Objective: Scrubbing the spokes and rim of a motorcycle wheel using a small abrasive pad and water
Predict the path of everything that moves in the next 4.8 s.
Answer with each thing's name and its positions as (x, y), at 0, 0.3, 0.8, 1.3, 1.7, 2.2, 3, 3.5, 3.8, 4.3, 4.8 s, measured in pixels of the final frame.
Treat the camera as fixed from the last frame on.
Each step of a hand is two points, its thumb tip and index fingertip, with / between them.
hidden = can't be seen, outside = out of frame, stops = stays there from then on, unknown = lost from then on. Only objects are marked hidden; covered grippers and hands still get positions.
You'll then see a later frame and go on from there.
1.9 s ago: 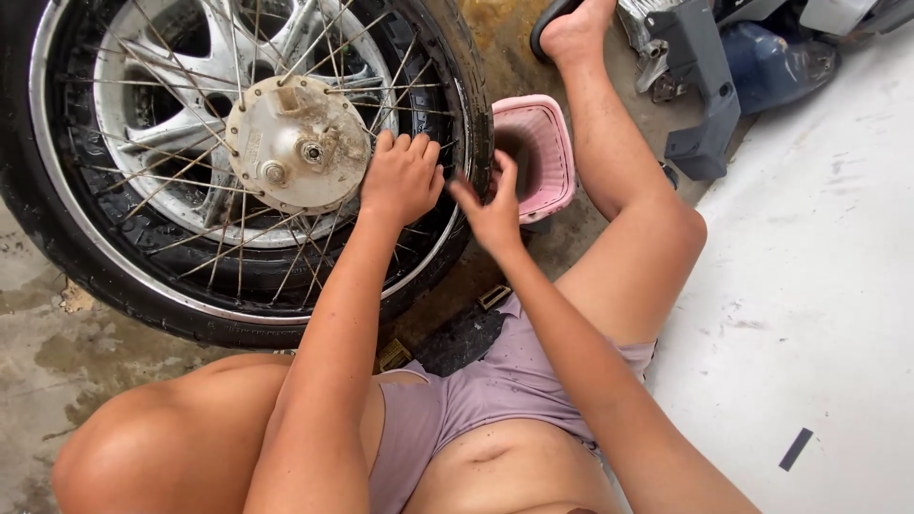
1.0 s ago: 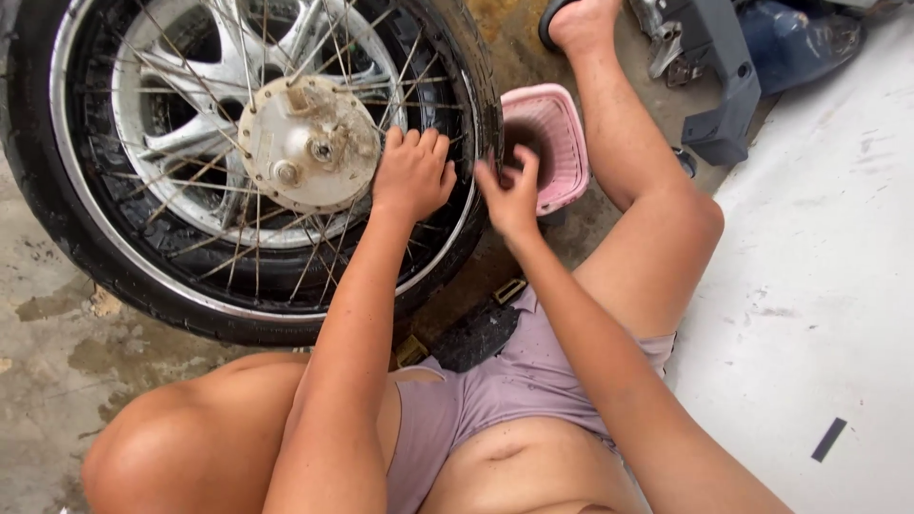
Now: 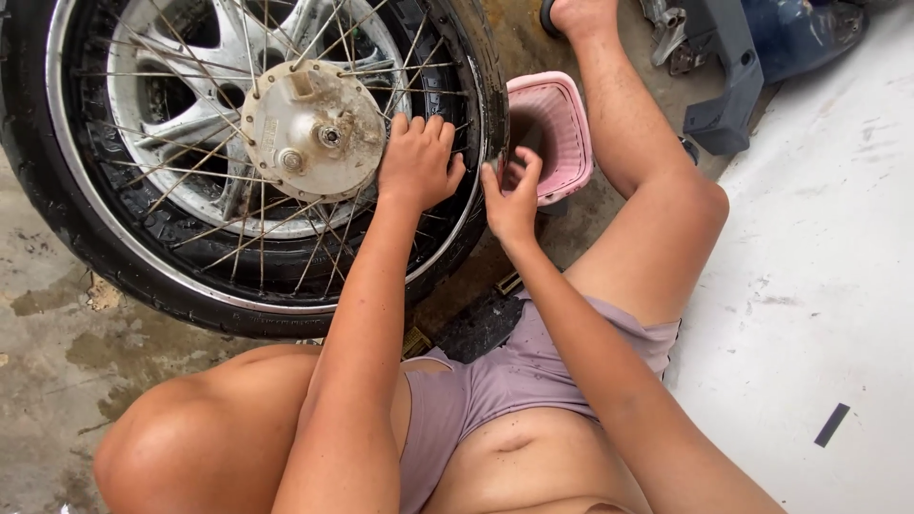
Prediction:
small reddish-brown abrasive pad: (498, 171) (497, 173) (497, 155) (496, 130) (495, 138) (490, 176) (493, 122) (496, 108) (492, 91) (489, 88) (482, 82)
right hand: (481, 167)/(515, 150) (480, 171)/(515, 156) (481, 149)/(520, 134) (480, 130)/(522, 112) (477, 137)/(519, 118) (469, 175)/(513, 149) (478, 120)/(517, 104) (482, 109)/(510, 98) (478, 90)/(504, 79) (474, 87)/(498, 74) (465, 72)/(491, 65)

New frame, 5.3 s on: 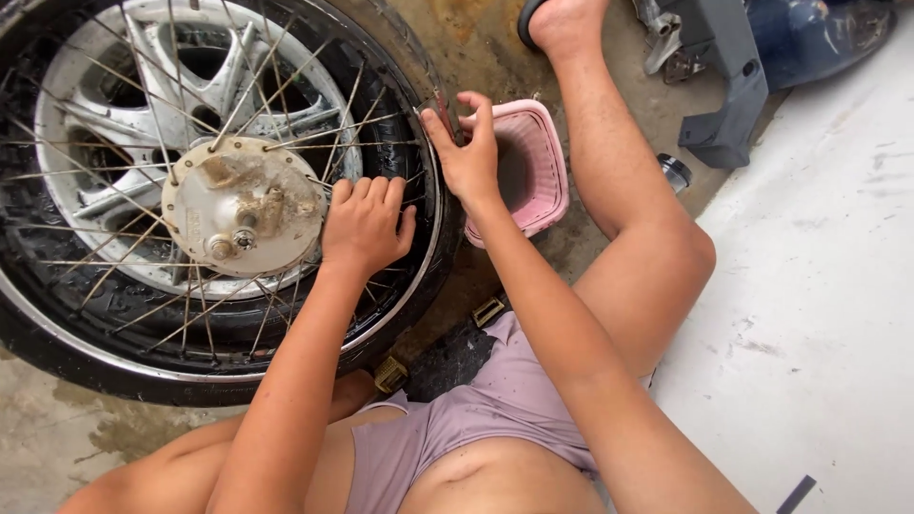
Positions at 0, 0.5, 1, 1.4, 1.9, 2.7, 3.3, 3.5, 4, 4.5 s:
small reddish-brown abrasive pad: (446, 119) (450, 148) (462, 190) (460, 164) (463, 181) (457, 162) (444, 165) (421, 109) (423, 126) (429, 133)
right hand: (423, 115)/(456, 98) (424, 143)/(463, 124) (444, 188)/(476, 170) (438, 167)/(473, 143) (451, 187)/(474, 166) (435, 161)/(464, 141) (426, 163)/(456, 140) (400, 105)/(432, 80) (404, 122)/(436, 95) (409, 131)/(441, 107)

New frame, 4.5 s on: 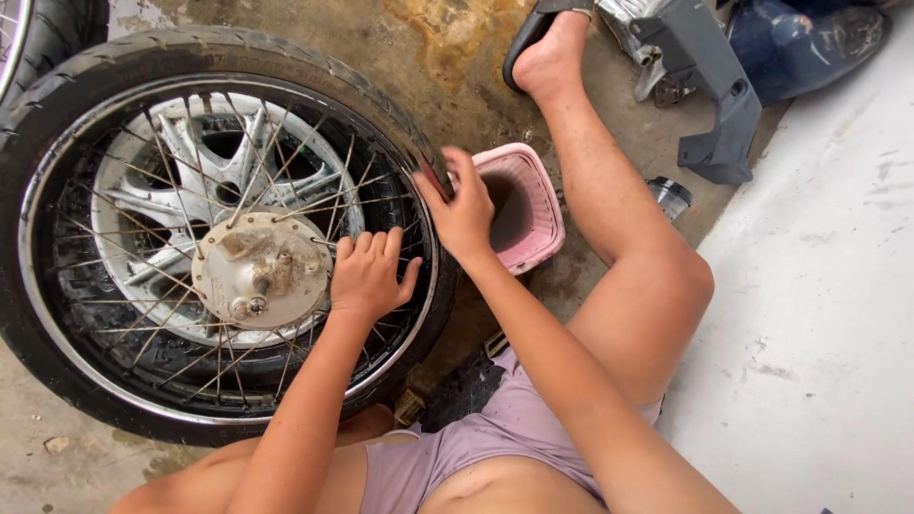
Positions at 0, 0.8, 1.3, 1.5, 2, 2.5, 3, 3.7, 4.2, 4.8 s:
small reddish-brown abrasive pad: (433, 177) (426, 145) (421, 133) (447, 185) (459, 217) (456, 240) (449, 219) (453, 228) (458, 229) (451, 182)
right hand: (414, 177)/(443, 152) (401, 144)/(435, 112) (397, 132)/(422, 102) (428, 187)/(452, 157) (440, 214)/(468, 190) (434, 242)/(464, 219) (431, 224)/(469, 193) (431, 231)/(471, 194) (433, 229)/(475, 195) (428, 182)/(470, 147)

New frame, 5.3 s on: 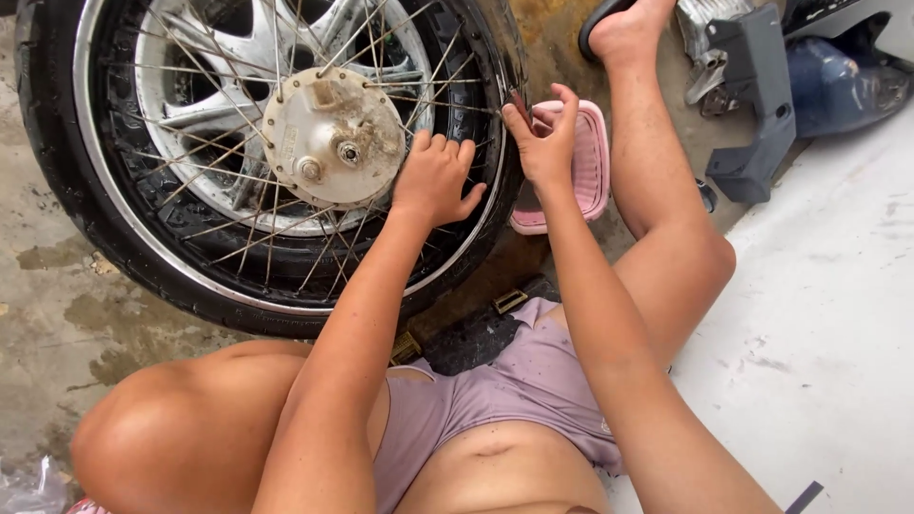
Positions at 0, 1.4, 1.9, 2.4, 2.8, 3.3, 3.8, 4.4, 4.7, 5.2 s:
small reddish-brown abrasive pad: (521, 109) (516, 111) (519, 111) (521, 123) (518, 135) (513, 133) (502, 176) (505, 116) (508, 143) (514, 156)
right hand: (507, 113)/(551, 88) (496, 108)/(545, 80) (499, 112)/(540, 84) (502, 121)/(535, 105) (500, 128)/(531, 113) (496, 129)/(532, 110) (477, 176)/(514, 143) (488, 122)/(543, 78) (490, 148)/(534, 110) (492, 158)/(537, 129)

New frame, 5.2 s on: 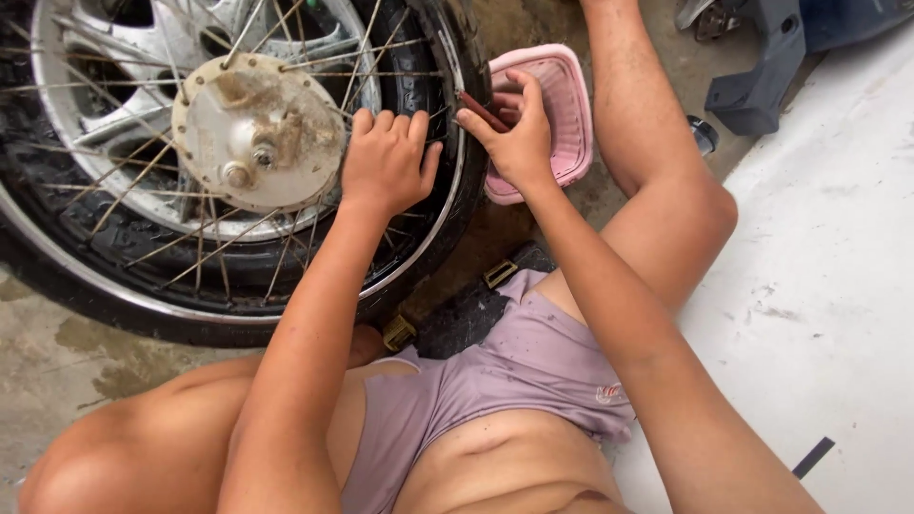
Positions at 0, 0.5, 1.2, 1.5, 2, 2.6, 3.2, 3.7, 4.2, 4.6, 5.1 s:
small reddish-brown abrasive pad: (483, 111) (478, 166) (476, 167) (483, 78) (510, 144) (487, 104) (480, 76) (474, 68) (475, 88) (480, 76) (474, 53)
left hand: (437, 143)/(416, 122) (427, 127)/(411, 119) (427, 126)/(411, 118) (427, 122)/(411, 117) (434, 137)/(413, 120) (435, 137)/(412, 113) (433, 134)/(409, 124) (432, 136)/(409, 128) (431, 134)/(407, 120) (433, 145)/(412, 125) (436, 148)/(411, 115)
right hand: (457, 117)/(506, 76) (448, 171)/(495, 130) (450, 171)/(495, 128) (471, 88)/(498, 66) (506, 151)/(509, 140) (471, 110)/(494, 115) (466, 83)/(492, 72) (458, 74)/(498, 57) (457, 94)/(500, 75) (468, 78)/(508, 62) (457, 60)/(501, 39)

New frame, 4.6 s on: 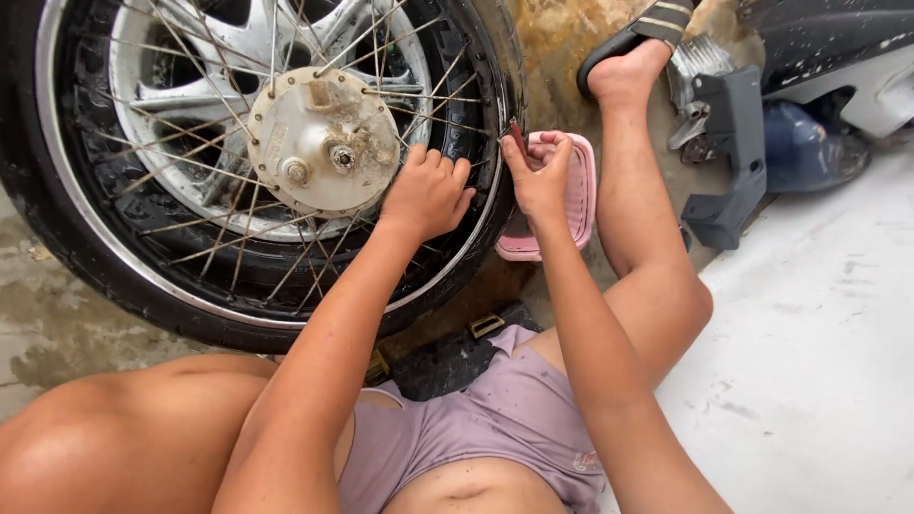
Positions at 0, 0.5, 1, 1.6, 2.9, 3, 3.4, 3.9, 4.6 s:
small reddish-brown abrasive pad: (518, 140) (521, 120) (514, 139) (501, 184) (502, 205) (507, 191) (490, 216) (484, 221) (508, 184)
left hand: (468, 188)/(454, 166) (471, 191)/(456, 157) (467, 193)/(455, 158) (466, 189)/(456, 155) (466, 170)/(456, 154) stops
right hand: (509, 139)/(544, 134) (506, 122)/(545, 114) (495, 139)/(530, 133) (484, 182)/(525, 165) (489, 210)/(533, 181) (495, 195)/(538, 169) (478, 220)/(523, 184) (468, 226)/(516, 176) (493, 179)/(538, 165)

